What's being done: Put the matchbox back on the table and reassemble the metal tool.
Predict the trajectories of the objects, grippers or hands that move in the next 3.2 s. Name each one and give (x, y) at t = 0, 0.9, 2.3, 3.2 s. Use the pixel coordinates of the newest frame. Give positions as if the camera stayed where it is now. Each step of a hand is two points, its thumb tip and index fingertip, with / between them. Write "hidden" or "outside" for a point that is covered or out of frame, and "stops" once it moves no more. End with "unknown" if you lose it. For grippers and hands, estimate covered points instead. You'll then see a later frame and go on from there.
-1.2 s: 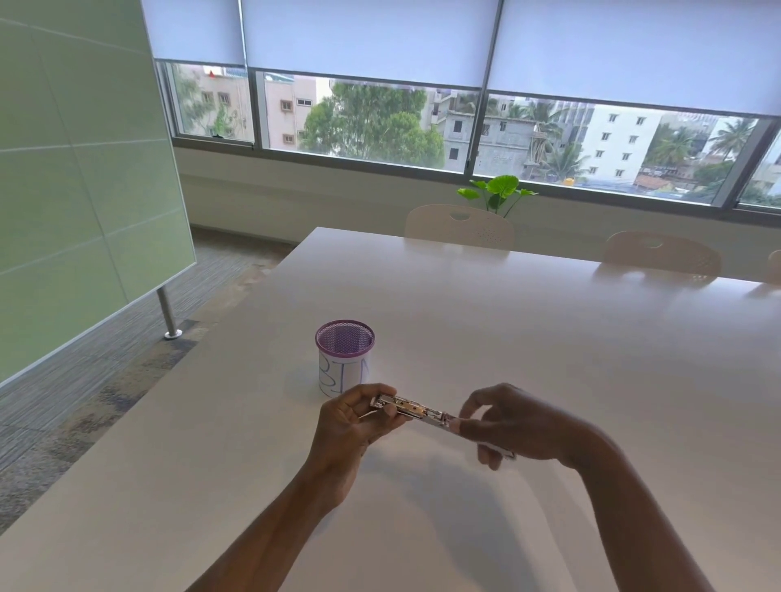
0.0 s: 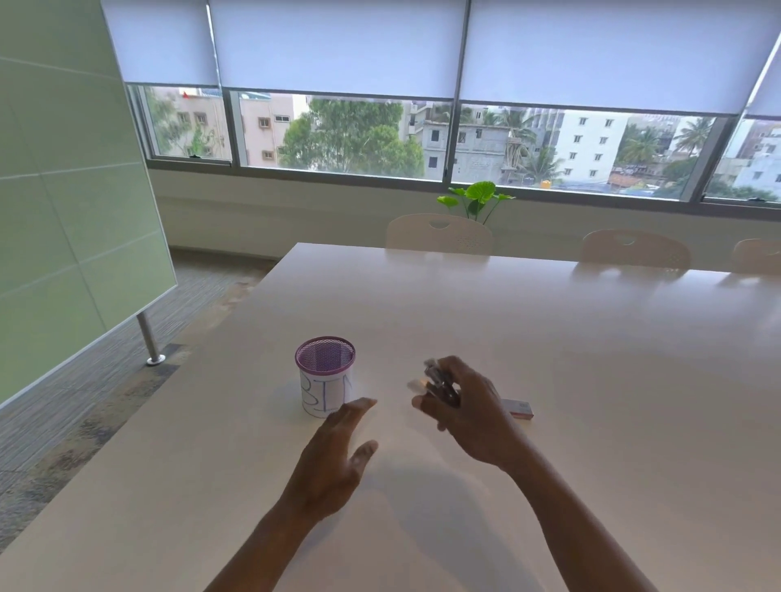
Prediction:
metal stapler: (439, 385) (496, 351) (488, 347) (434, 437)
left hand: (377, 440)/(382, 397) (363, 436)/(355, 406) stops
right hand: (413, 398)/(426, 377) (476, 337)/(497, 326) (472, 347)/(488, 367) (415, 427)/(444, 438)

